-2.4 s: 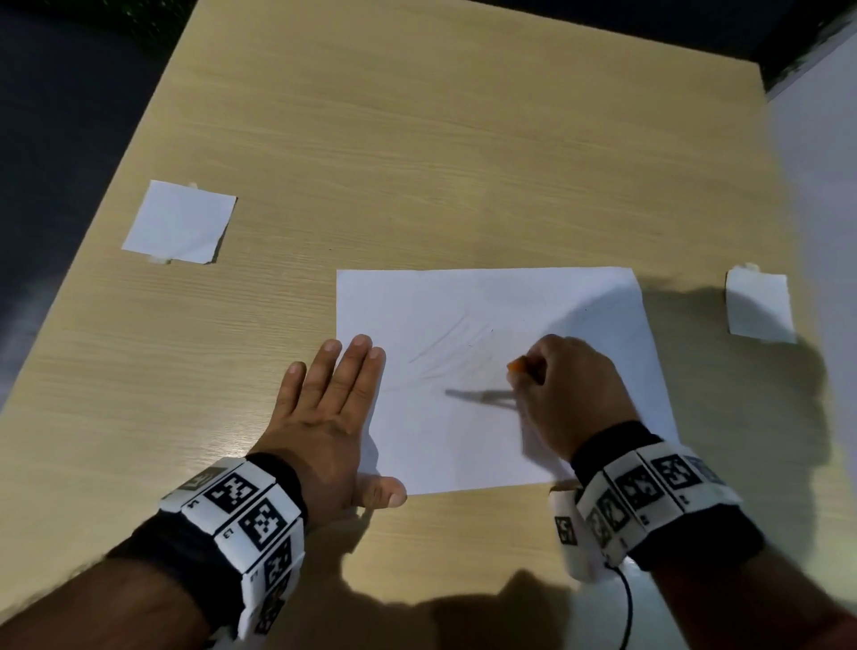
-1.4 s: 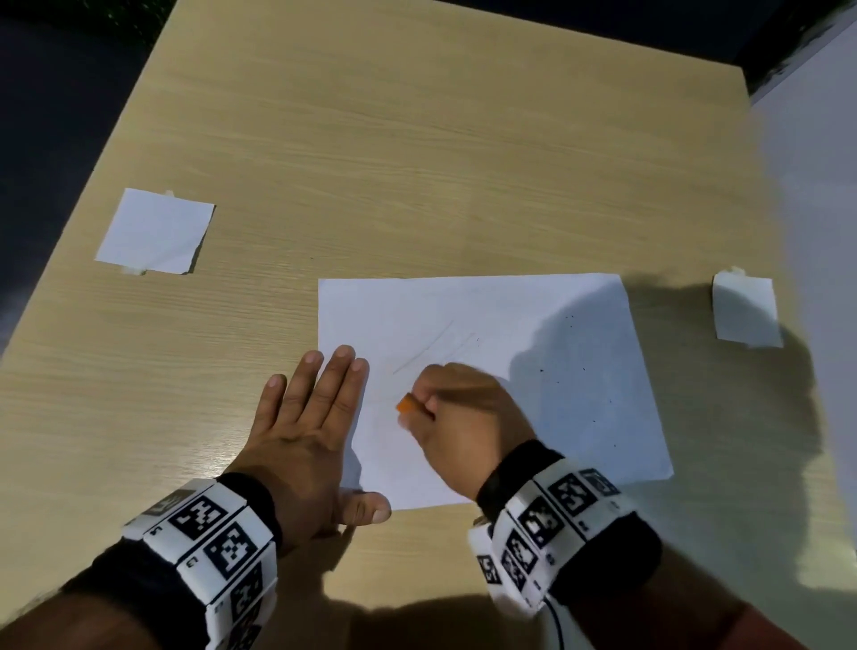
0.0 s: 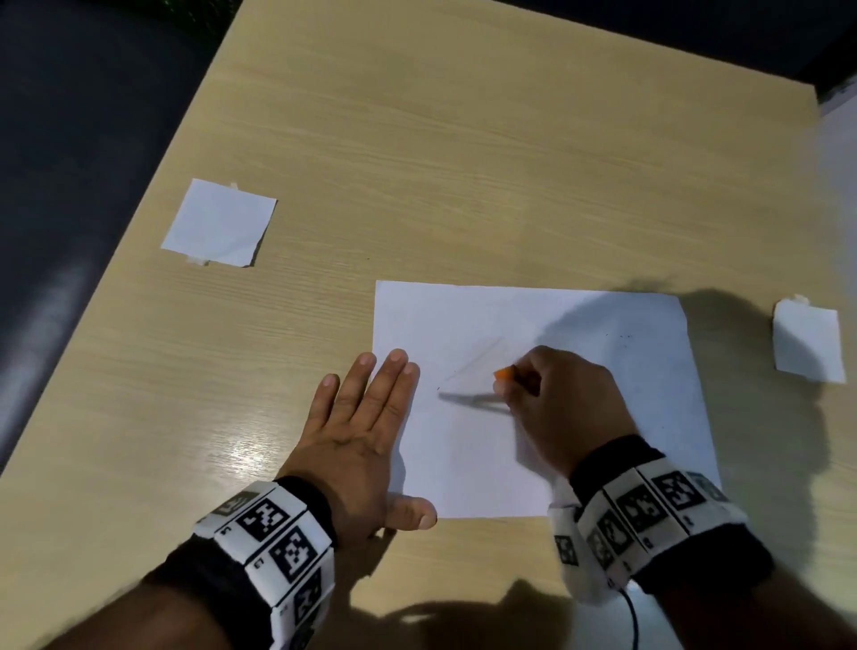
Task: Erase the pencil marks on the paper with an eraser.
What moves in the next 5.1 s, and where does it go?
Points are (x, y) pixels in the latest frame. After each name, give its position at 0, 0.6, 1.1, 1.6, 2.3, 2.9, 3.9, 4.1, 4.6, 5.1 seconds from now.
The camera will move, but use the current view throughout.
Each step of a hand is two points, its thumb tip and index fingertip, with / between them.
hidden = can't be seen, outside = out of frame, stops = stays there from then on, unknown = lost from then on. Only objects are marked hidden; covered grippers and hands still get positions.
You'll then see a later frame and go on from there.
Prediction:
orange eraser: (505, 375) (435, 409) (513, 367) (493, 408) (546, 369) (451, 405) (520, 362) (454, 401) (434, 401) (542, 389)
left hand: (445, 510)/(409, 361) (423, 480)/(385, 347) (425, 489)/(388, 348) (474, 487)/(426, 347) (477, 492)/(433, 359) (473, 484)/(401, 343) (479, 491)/(408, 339) (475, 490)/(406, 341) (473, 483)/(414, 343) (473, 494)/(413, 348)
right hand: (502, 367)/(511, 378) (428, 406)/(438, 420) (505, 362)/(518, 375) (486, 401)/(506, 420) (537, 361)/(549, 380) (451, 395)/(461, 407) (509, 355)/(520, 370) (450, 394)/(461, 403) (437, 396)/(444, 404) (533, 381)/(544, 398)

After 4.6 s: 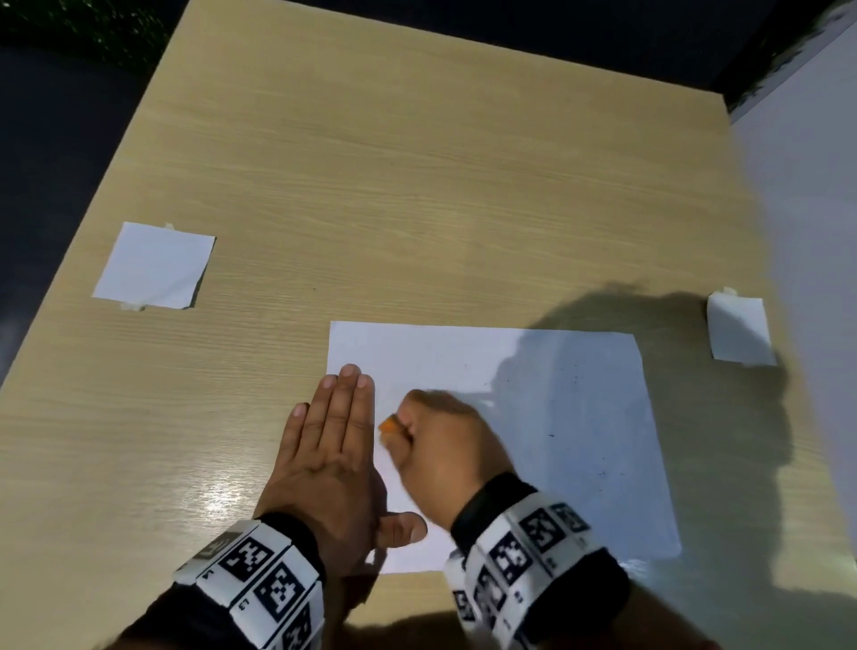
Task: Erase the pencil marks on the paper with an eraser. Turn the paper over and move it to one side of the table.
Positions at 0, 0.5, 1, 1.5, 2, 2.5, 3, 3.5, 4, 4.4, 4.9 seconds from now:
large white paper sheet: (493, 444) (493, 444) (493, 444) (493, 444) (493, 444) (493, 444) (493, 444) (493, 444) (493, 444) (490, 412) (488, 347)
orange eraser: (390, 426) (498, 402) (519, 431) (580, 328) (625, 253) (440, 401) (477, 361) (557, 317) (635, 276) stops
left hand: (433, 506)/(365, 369) (434, 517)/(366, 374) (442, 515)/(355, 368) (419, 504)/(361, 360) (346, 391)/(317, 381) (436, 486)/(359, 346) (427, 487)/(358, 350) (436, 487)/(359, 344) (407, 447)/(325, 329) (365, 413)/(331, 372) (322, 332)/(290, 289)
right hand: (392, 421)/(401, 428) (486, 395)/(500, 410) (512, 413)/(529, 436) (612, 351)/(617, 347) (630, 246)/(623, 236) (434, 402)/(431, 402) (473, 354)/(477, 363) (572, 277)/(580, 283) (630, 294)/(636, 289) (596, 395)/(601, 368) (649, 346)/(688, 338)

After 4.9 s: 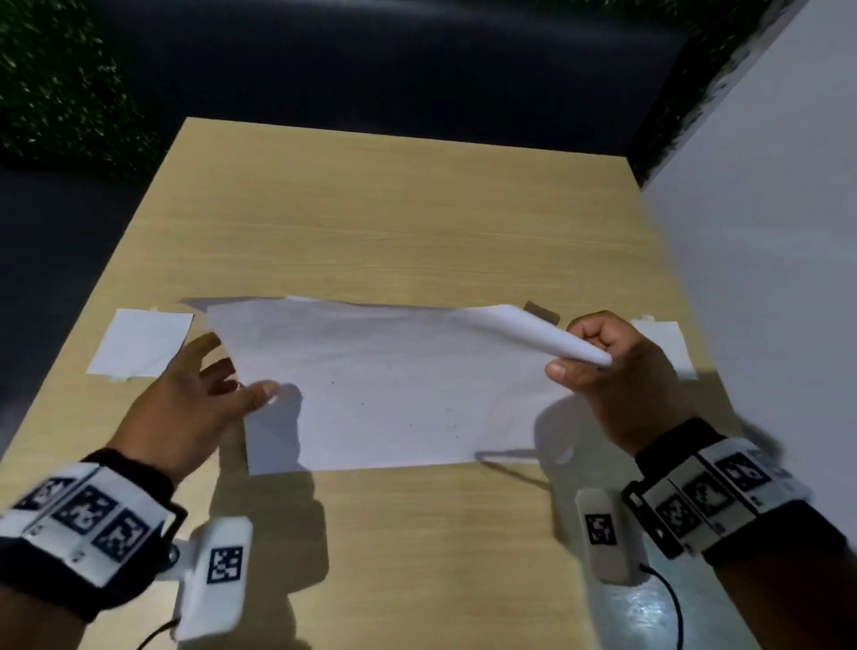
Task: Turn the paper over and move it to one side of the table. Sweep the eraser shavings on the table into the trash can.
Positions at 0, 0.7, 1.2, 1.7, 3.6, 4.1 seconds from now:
large white paper sheet: (399, 382) (442, 330) (441, 295) (510, 291) (458, 236) (458, 236)
left hand: (276, 384)/(250, 351) (259, 302)/(254, 272) (235, 276)/(230, 250) (244, 351)/(222, 311) unknown
right hand: (549, 370)/(568, 360) (601, 341)/(619, 314) (601, 323)/(617, 292) (608, 280)/(613, 260) unknown

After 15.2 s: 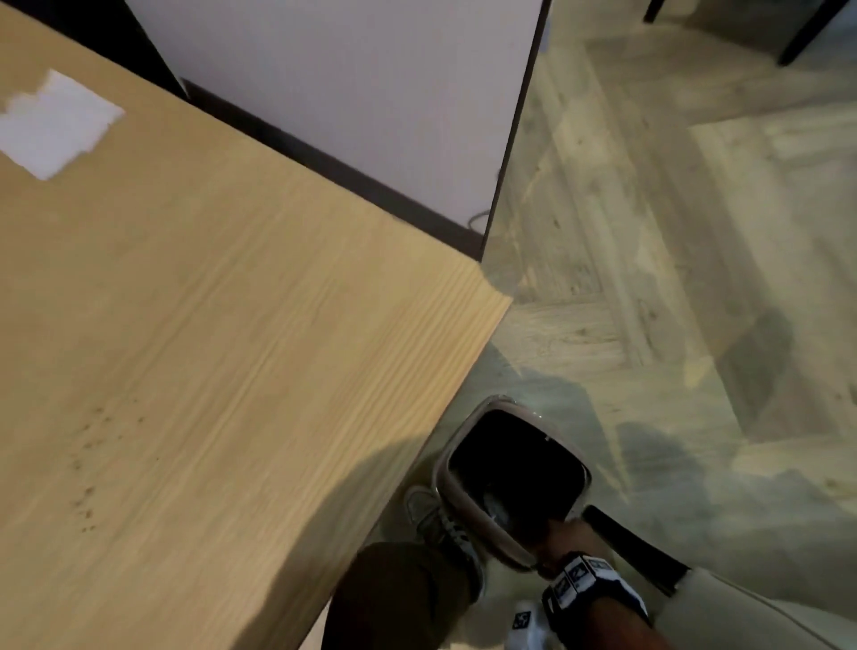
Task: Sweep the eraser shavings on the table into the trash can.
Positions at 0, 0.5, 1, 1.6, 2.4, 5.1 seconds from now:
small black trash can: hidden hidden (462, 550) (448, 552) (460, 554) (480, 573)

